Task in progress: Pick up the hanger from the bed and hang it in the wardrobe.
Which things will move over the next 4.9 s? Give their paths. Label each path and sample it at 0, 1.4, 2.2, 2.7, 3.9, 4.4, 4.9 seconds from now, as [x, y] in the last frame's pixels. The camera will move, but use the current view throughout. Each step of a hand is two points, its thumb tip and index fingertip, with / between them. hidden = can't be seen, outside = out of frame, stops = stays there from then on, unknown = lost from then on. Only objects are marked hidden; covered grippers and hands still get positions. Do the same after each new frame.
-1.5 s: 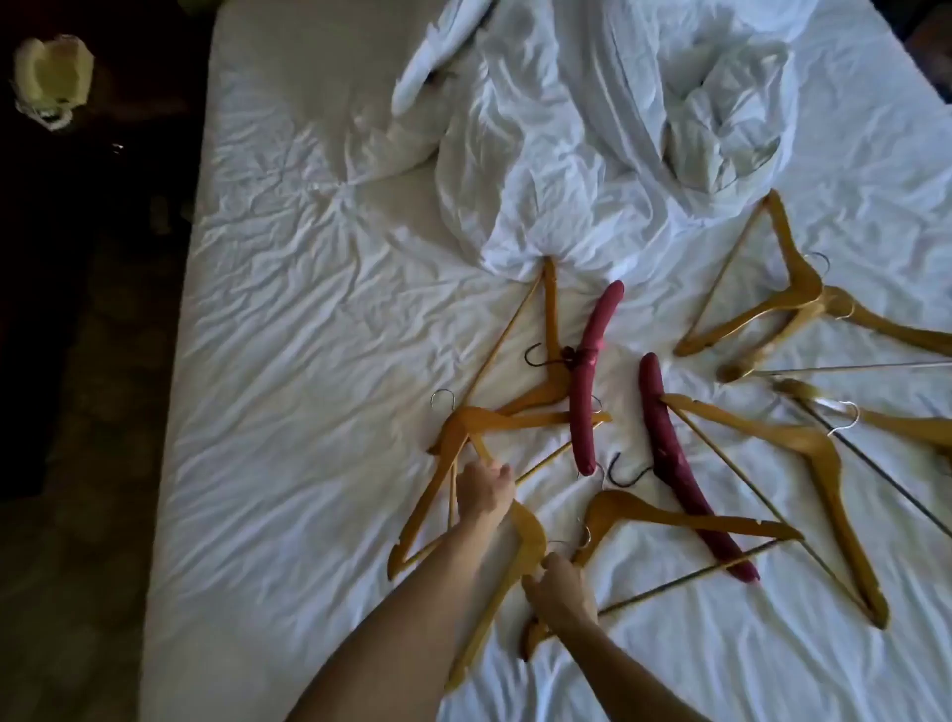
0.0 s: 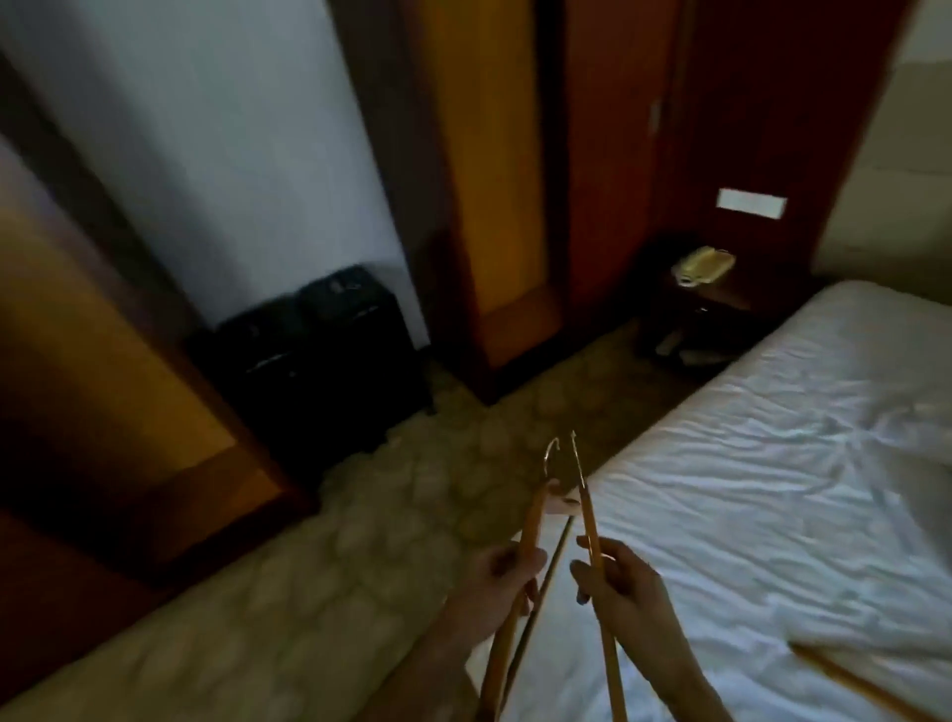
wooden hanger: [516, 581] outside outside outside hidden hidden hidden
light wooden hanger: [598, 573] outside outside outside hidden hidden hidden
left hand: [543, 552]/[543, 578] outside outside outside [120, 384]/[116, 387] [131, 507]/[123, 512] [164, 584]/[158, 586]
right hand: [572, 572]/[575, 553] outside outside outside [119, 361]/[116, 370] [76, 577]/[81, 581] [32, 703]/[36, 700]

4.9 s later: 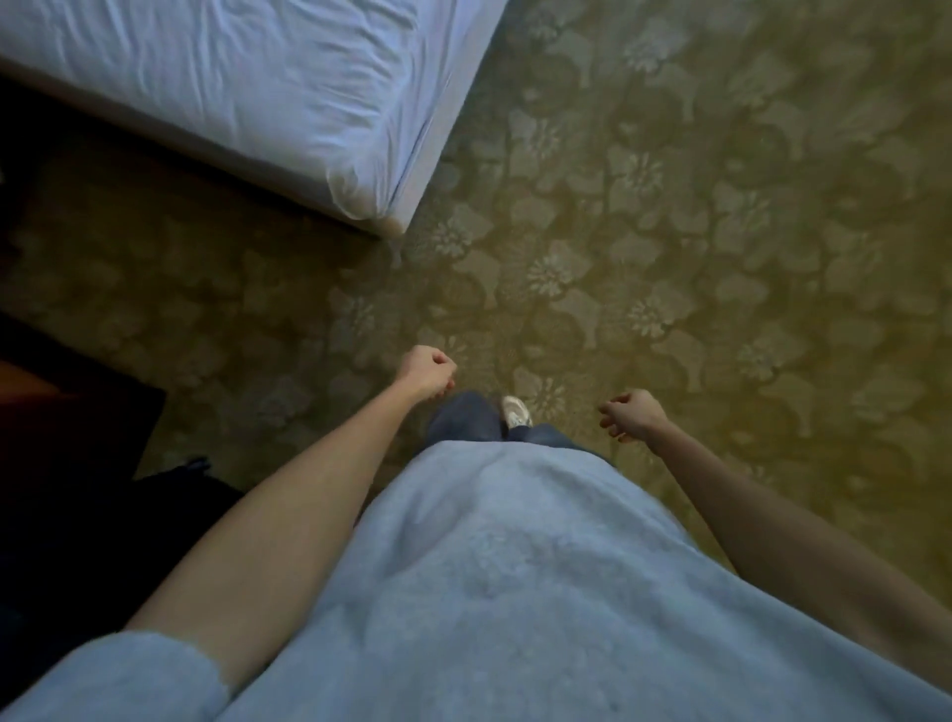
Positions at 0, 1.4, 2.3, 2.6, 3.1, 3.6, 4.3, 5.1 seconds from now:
left hand: [448, 367]/[455, 375] outside outside outside outside outside outside outside
right hand: [605, 407]/[605, 417] outside outside outside outside outside outside outside

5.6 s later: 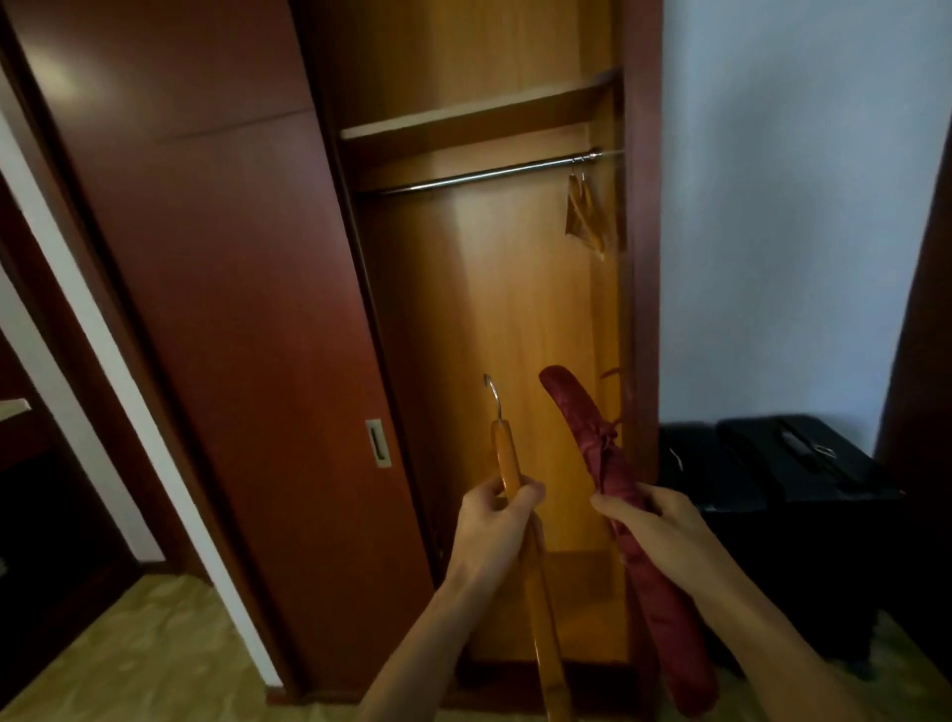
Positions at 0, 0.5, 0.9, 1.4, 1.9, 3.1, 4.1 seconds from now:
notched wooden hanger: [521, 529] [486, 347] [513, 264] [549, 222] [550, 229] hidden hidden
red padded hanger: [614, 484] [533, 316] [539, 251] [571, 213] [578, 212] hidden hidden
left hand: [539, 484]/[542, 501] [493, 309]/[495, 321] [511, 229]/[515, 245] [541, 187]/[543, 198] [548, 194]/[550, 204] [551, 411]/[549, 416] outside
right hand: [587, 499]/[596, 527] [512, 314]/[518, 333] [514, 237]/[519, 250] [541, 191]/[547, 199] [551, 196]/[556, 205] [549, 379]/[550, 385] outside

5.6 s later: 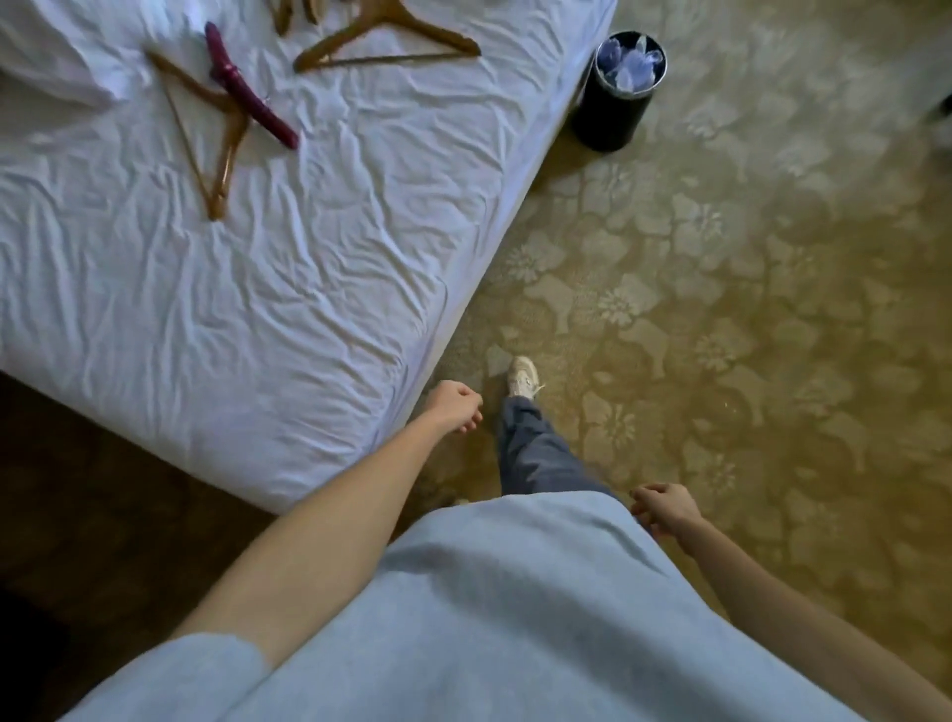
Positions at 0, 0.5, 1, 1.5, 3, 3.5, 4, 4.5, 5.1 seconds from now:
slim wooden hanger: [387, 22] [387, 22] [387, 22] [387, 22] outside outside [474, 319] hidden hidden
wide-shouldered wooden hanger: hidden outside outside outside outside outside [325, 149] hidden hidden
left hand: [477, 397]/[482, 410] [437, 293]/[443, 297] [416, 173]/[426, 177] outside/[444, 5] outside outside [386, 302]/[407, 340] unknown
right hand: [639, 496]/[636, 505] [587, 246]/[585, 258] [545, 91]/[546, 107] outside outside outside [332, 155]/[314, 172] unknown

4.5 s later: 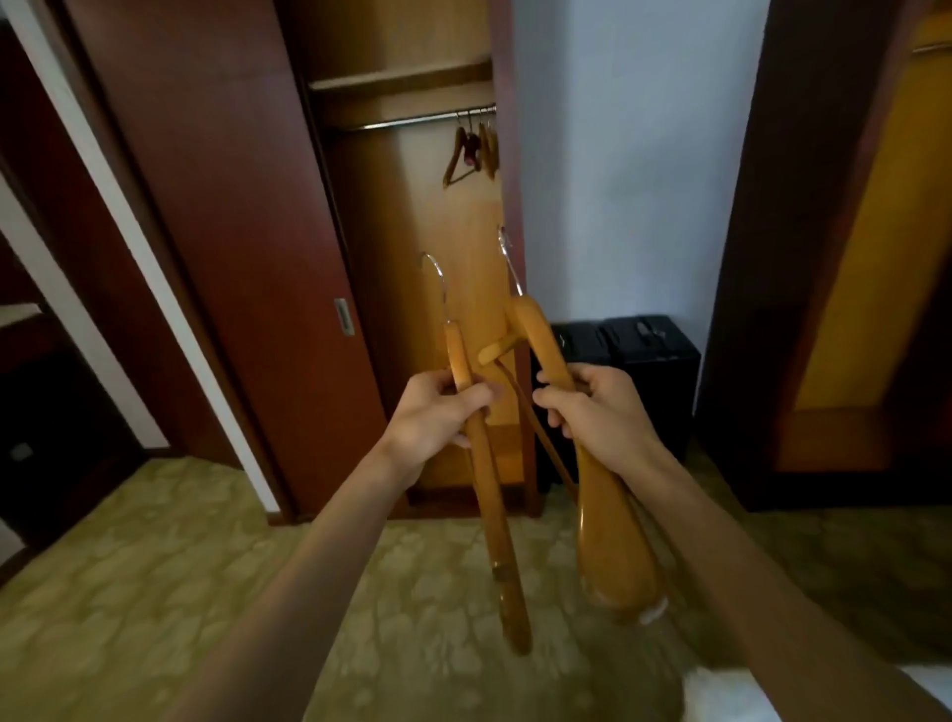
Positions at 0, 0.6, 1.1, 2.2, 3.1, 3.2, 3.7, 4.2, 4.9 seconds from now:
slim wooden hanger: [479, 447] [409, 268] [381, 228] [424, 176] [442, 177] [443, 178] [433, 174] hidden hidden
wide-shouldered wooden hanger: [580, 439] [456, 263] [408, 230] [441, 175] [454, 177] [453, 177] [444, 176] hidden hidden
left hand: [501, 384]/[497, 397] [419, 232]/[414, 245] [388, 198]/[386, 208] [427, 148]/[429, 155] [444, 150]/[447, 156] [442, 151]/[446, 158] [425, 194]/[427, 190] [448, 326]/[450, 327] [415, 412]/[409, 415]
right hand: [538, 396]/[531, 387] [434, 241]/[434, 236] [391, 209]/[391, 208] [431, 154]/[431, 156] [444, 160]/[442, 163] [443, 159]/[442, 162] [449, 198]/[443, 197] [450, 337]/[448, 342] [421, 439]/[412, 435]

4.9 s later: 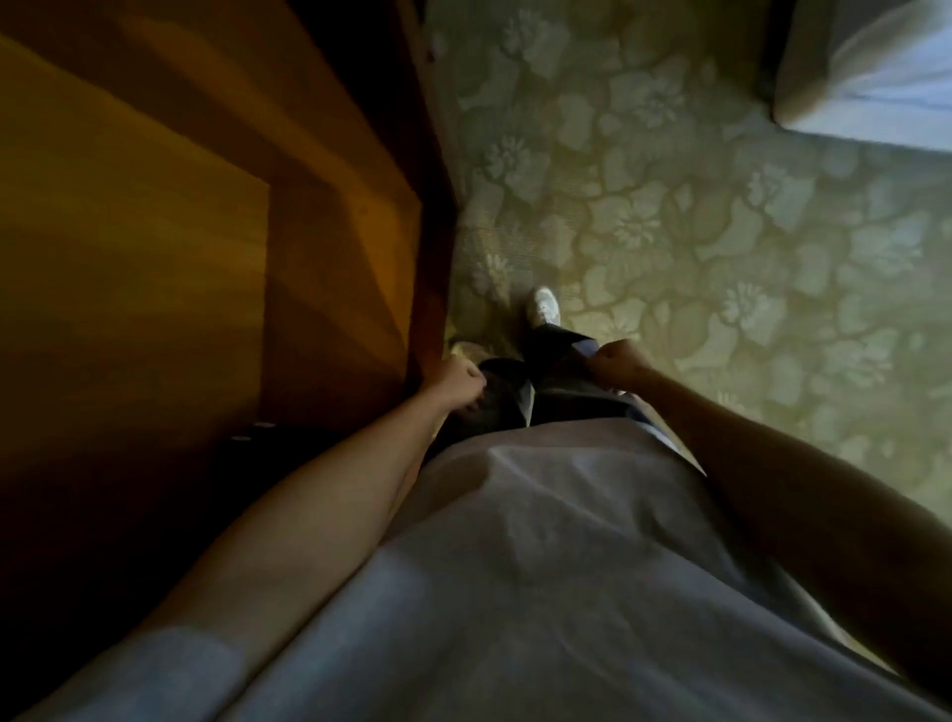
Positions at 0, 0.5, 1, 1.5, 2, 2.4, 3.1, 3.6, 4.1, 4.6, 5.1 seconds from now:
left hand: [477, 377]/[482, 390] [679, 347]/[678, 360] [831, 315]/[829, 326] outside outside outside outside outside outside outside outside
right hand: [586, 356]/[593, 375] [710, 472]/[694, 476] [863, 443]/[845, 444] outside outside outside outside outside outside outside outside

